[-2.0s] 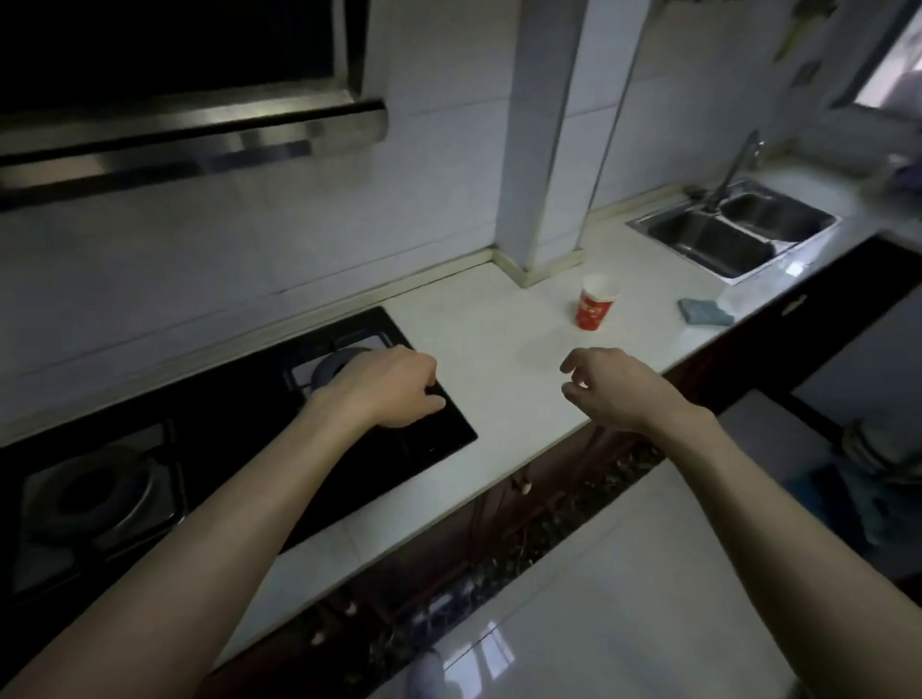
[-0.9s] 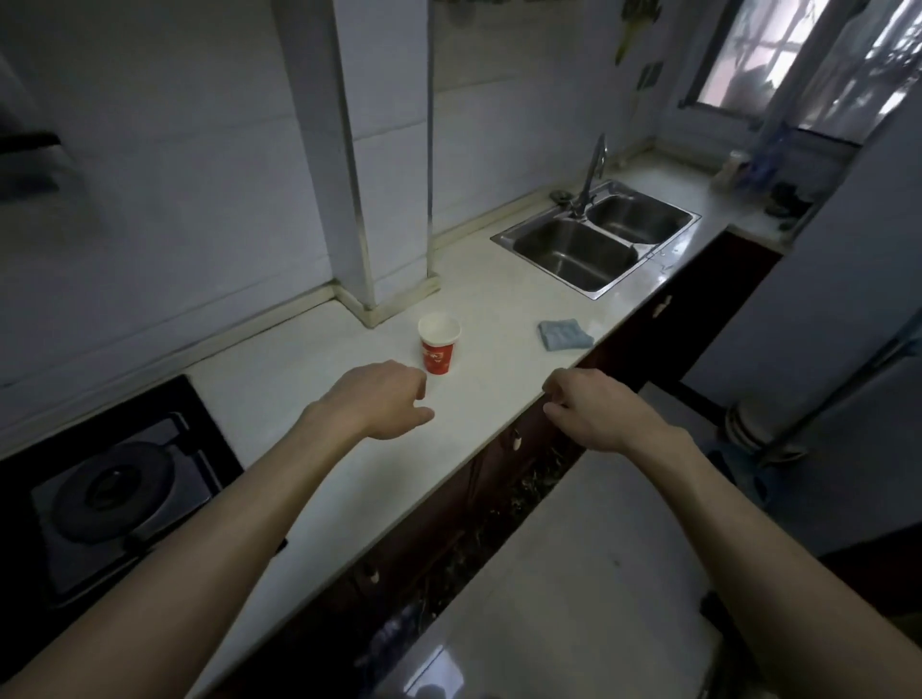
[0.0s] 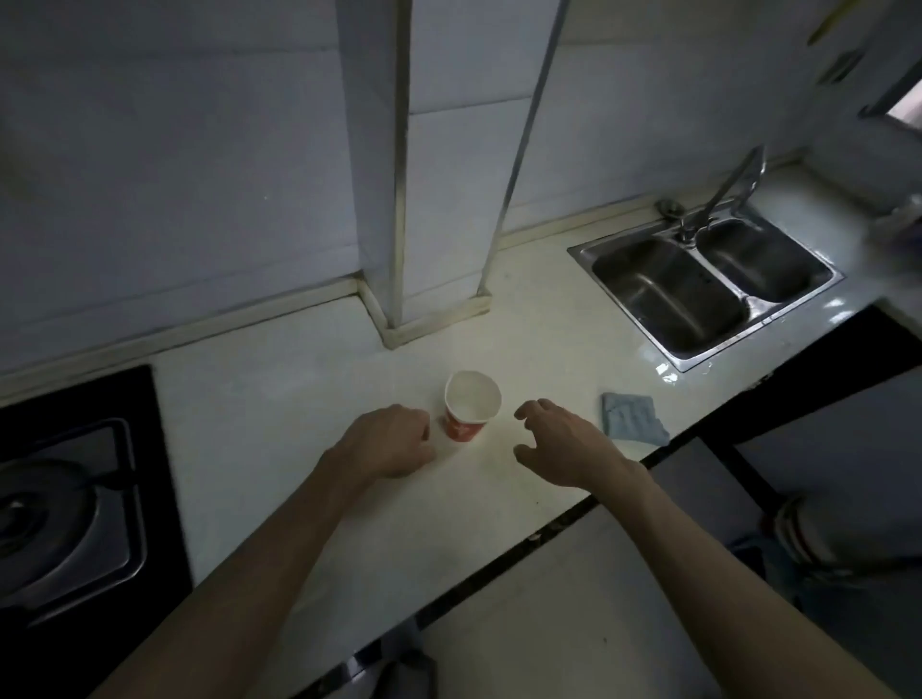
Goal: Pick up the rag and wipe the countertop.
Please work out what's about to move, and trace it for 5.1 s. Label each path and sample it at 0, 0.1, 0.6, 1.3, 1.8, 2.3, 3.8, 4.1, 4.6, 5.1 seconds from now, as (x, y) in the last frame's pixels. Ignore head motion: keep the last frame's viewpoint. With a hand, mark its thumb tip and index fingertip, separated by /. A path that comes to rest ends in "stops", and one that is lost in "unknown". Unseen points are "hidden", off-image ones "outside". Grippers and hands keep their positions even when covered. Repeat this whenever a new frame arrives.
red and white paper cup: (470, 405) (470, 405) (466, 402) (463, 402) (476, 371) (538, 298) (536, 241) stops
blue-grey rag: (632, 418) (632, 418) (632, 418) (632, 418) (632, 418) (632, 418) (632, 418) (629, 413) (629, 417) (655, 410)
left hand: (435, 445)/(422, 437) (427, 439)/(414, 432) (463, 414)/(442, 396) (463, 414)/(465, 404) (465, 383)/(473, 368) (538, 303)/(548, 288) (583, 363)/(573, 357) (647, 503)/(629, 469) (655, 503)/(624, 462) (685, 459)/(665, 425)
right hand: (514, 441)/(517, 409) (505, 436)/(509, 395) (467, 436)/(482, 361) (468, 427)/(474, 364) (472, 398)/(482, 332) (536, 316)/(543, 267) (613, 319)/(603, 308) (641, 440)/(624, 424) (625, 458)/(621, 419) (680, 463)/(663, 436)

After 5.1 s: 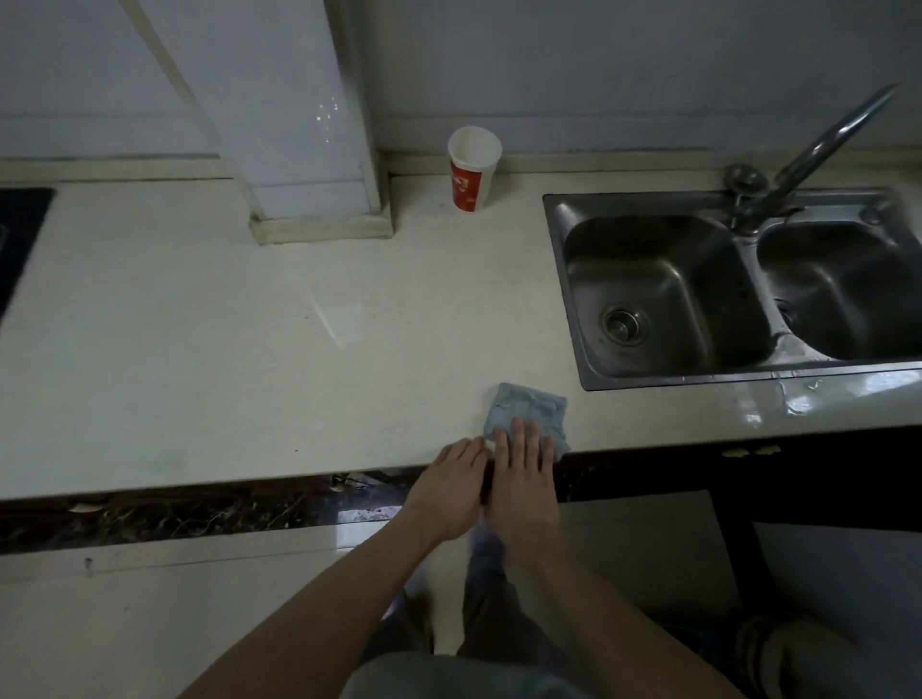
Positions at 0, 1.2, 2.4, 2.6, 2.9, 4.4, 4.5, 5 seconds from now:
blue-grey rag: (526, 419) (529, 208) (531, 312) (548, 367) (525, 420) (478, 236) (476, 233) (450, 257)
left hand: (482, 483)/(491, 435) (497, 342)/(497, 307) (466, 453)/(470, 428) (430, 475)/(432, 444) (410, 504)/(412, 451) (407, 340)/(405, 307) (410, 337)/(407, 312) (408, 341)/(407, 316)
right hand: (485, 486)/(507, 451) (517, 246)/(509, 200) (529, 358)/(509, 313) (542, 423)/(523, 370) (498, 482)/(496, 421) (463, 268)/(455, 229) (462, 265)/(454, 226) (430, 294)/(425, 254)

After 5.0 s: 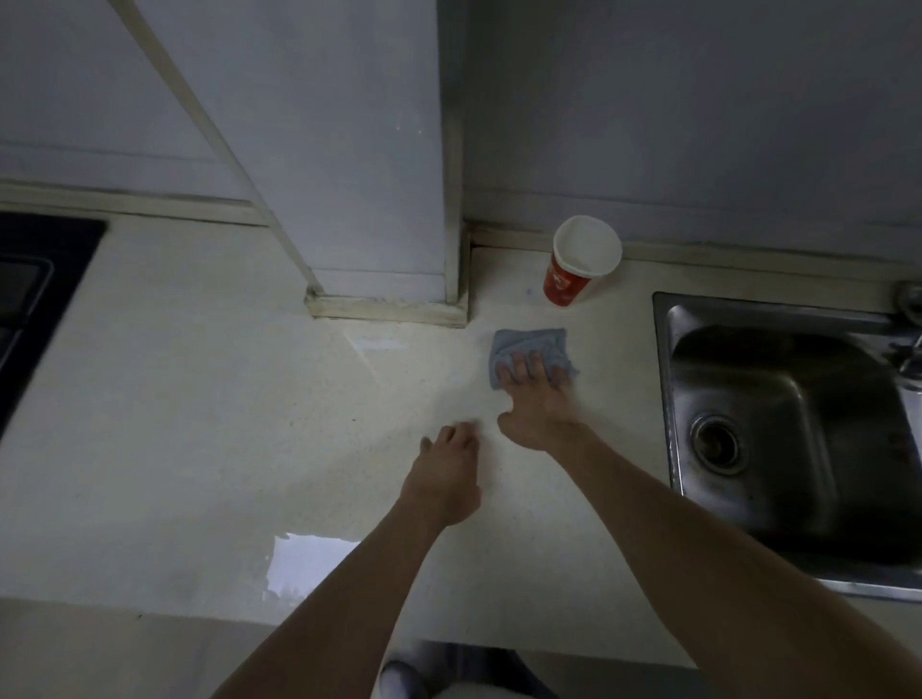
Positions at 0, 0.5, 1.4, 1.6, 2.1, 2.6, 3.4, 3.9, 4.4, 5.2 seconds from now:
blue-grey rag: (530, 357) (506, 289) (505, 300) (500, 357) (473, 585) (392, 599) (444, 348) (326, 343) (434, 433) (258, 585)
left hand: (471, 482)/(472, 438) (471, 476)/(474, 427) (475, 499)/(481, 454) (465, 563)/(475, 515) (370, 689)/(384, 642) (334, 690)/(341, 648) (302, 516)/(325, 472) (301, 528)/(324, 474) (209, 607)/(251, 561) (161, 649)/(204, 598)
right hand: (503, 413)/(503, 357) (482, 342)/(478, 305) (477, 354)/(476, 301) (475, 412)/(471, 358) (443, 658)/(445, 576) (353, 671)/(363, 585) (410, 382)/(424, 339) (303, 390)/(300, 343) (402, 483)/(414, 428) (199, 661)/(244, 566)

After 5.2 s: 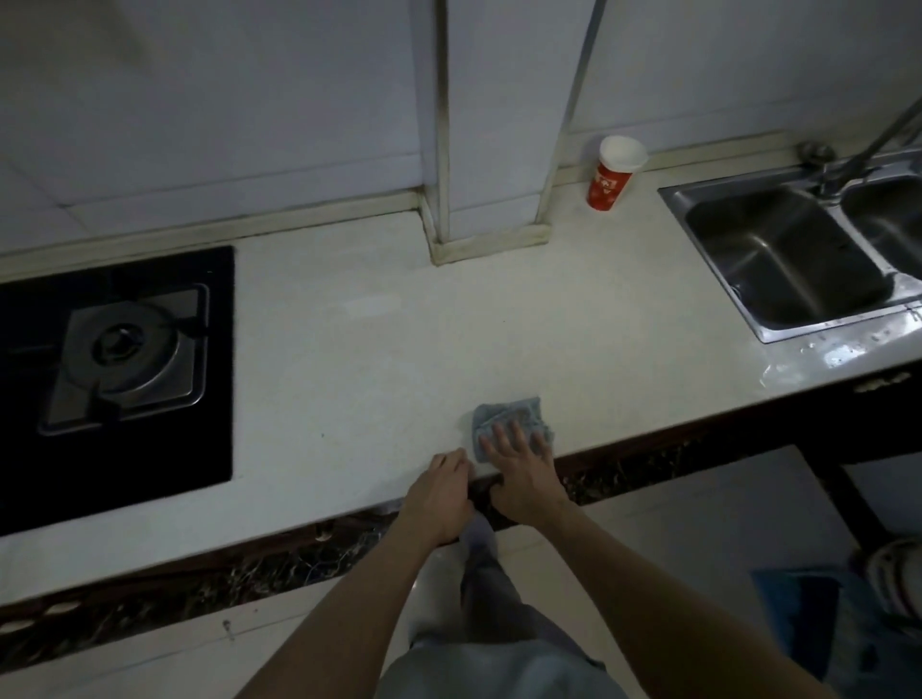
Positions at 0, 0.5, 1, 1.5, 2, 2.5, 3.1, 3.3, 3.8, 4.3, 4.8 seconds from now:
blue-grey rag: (510, 428) (474, 303) (485, 269) (540, 301) (508, 435) (434, 437) (398, 266) (391, 231) (370, 221) (306, 244) (374, 344)
left hand: (464, 493)/(468, 461) (461, 416)/(457, 378) (460, 404)/(459, 373) (455, 409)/(455, 379) (386, 481)/(392, 440) (377, 480)/(385, 443) (382, 364)/(381, 352) (383, 364)/(384, 350) (385, 359)/(381, 338) (372, 357)/(371, 333) (316, 508)/(317, 478)
right hand: (498, 485)/(485, 431) (470, 343)/(453, 308) (486, 306)/(468, 276) (529, 345)/(523, 305) (485, 497)/(486, 447) (415, 498)/(414, 448) (391, 302)/(383, 271) (379, 262)/(377, 238) (348, 253)/(352, 221) (297, 281)/(286, 250) (364, 393)/(357, 352)

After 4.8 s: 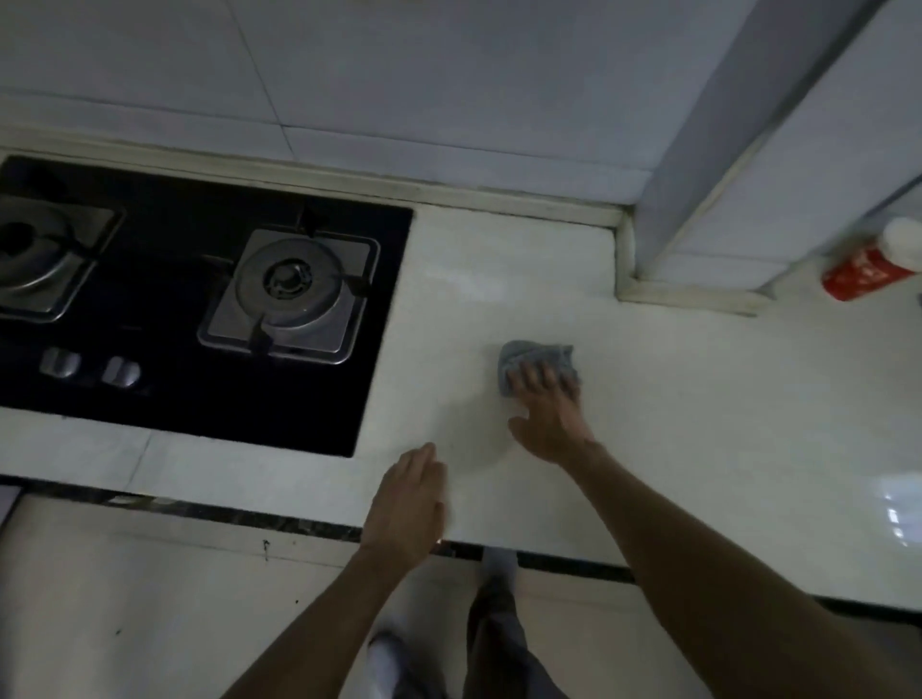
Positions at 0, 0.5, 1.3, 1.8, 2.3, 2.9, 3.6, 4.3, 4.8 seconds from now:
blue-grey rag: (537, 369) (498, 519) (480, 346) (490, 226) (442, 212) (419, 310) (410, 510) (603, 416) (423, 368)
left hand: (427, 522)/(435, 489) (383, 560)/(387, 522) (406, 469)/(411, 449) (426, 392)/(424, 353) (430, 388)/(427, 345) (373, 473)/(383, 461) (328, 558)/(334, 502) (446, 535)/(453, 505) (452, 531)/(454, 508)
right hand: (511, 420)/(513, 369) (450, 584)/(470, 514) (451, 393)/(457, 343) (461, 261)/(471, 226) (411, 247)/(418, 208) (399, 363)/(394, 312) (386, 578)/(389, 507) (567, 457)/(582, 407) (421, 437)/(399, 390)

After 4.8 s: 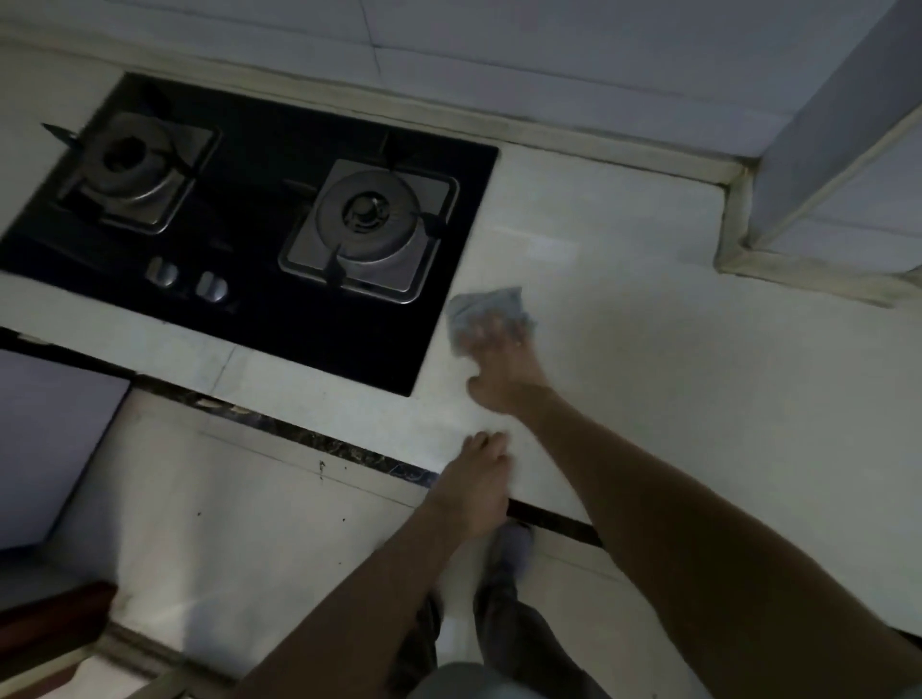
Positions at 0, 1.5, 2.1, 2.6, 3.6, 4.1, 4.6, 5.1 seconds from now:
blue-grey rag: (488, 319) (519, 402) (520, 249) (590, 247) (560, 378) (608, 442) (846, 466) outside
left hand: (497, 483)/(502, 463) (461, 496)/(491, 459) (543, 457)/(562, 410) (602, 444)/(609, 397) (578, 516)/(582, 481) (590, 545)/(600, 523) (777, 574)/(787, 528) (852, 569)/(845, 528)
right hand: (478, 388)/(462, 338) (483, 451)/(496, 410) (513, 289)/(497, 248) (598, 291)/(570, 264) (542, 422)/(528, 383) (630, 486)/(593, 460) (878, 517)/(816, 486) outside/(907, 454)

